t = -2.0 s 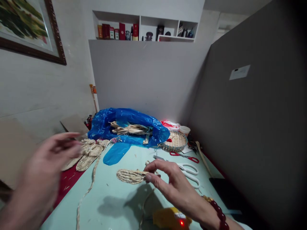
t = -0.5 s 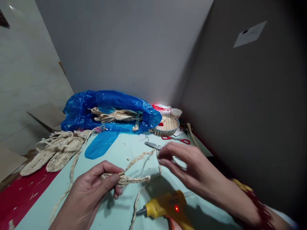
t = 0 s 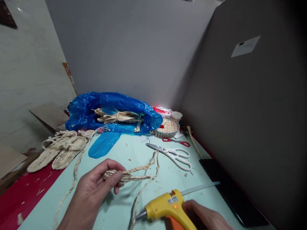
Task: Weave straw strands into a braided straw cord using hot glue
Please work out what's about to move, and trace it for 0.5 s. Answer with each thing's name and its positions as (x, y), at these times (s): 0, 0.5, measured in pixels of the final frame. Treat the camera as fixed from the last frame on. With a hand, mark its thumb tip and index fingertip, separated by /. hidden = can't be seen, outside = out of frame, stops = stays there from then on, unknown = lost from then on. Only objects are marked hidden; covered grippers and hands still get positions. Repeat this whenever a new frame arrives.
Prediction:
yellow hot glue gun: (181, 189) (198, 164)

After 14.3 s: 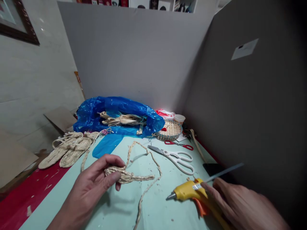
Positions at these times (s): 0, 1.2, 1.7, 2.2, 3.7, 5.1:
coiled straw sole with trailing braided cord: (122, 175) (134, 190) (132, 192) (132, 192) (131, 200) (134, 199)
yellow hot glue gun: (197, 192) (197, 183) stops
left hand: (119, 166)/(122, 166) (133, 183)/(128, 186) unknown
right hand: (202, 186)/(216, 202) (157, 199)/(153, 196) (160, 195)/(159, 202) (161, 206)/(155, 212) (160, 209)/(151, 210) (154, 202)/(155, 201)

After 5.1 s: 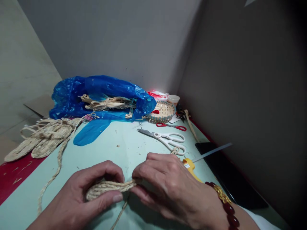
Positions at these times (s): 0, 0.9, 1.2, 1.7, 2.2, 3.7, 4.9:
coiled straw sole with trailing braided cord: (109, 188) (105, 189) (105, 191) (109, 195) (115, 191) (110, 168) (113, 176)
left hand: (123, 187)/(120, 189) (117, 182)/(123, 188) (118, 184)/(123, 191) (122, 188)/(124, 197) (124, 182)/(128, 193) (98, 154)/(115, 153) (120, 173)/(121, 182)
right hand: (134, 190)/(138, 187) (135, 193)/(132, 178) (137, 178)/(132, 182) (136, 181)/(134, 186) (144, 182)/(143, 193) (142, 160)/(143, 168) (135, 182)/(137, 198)

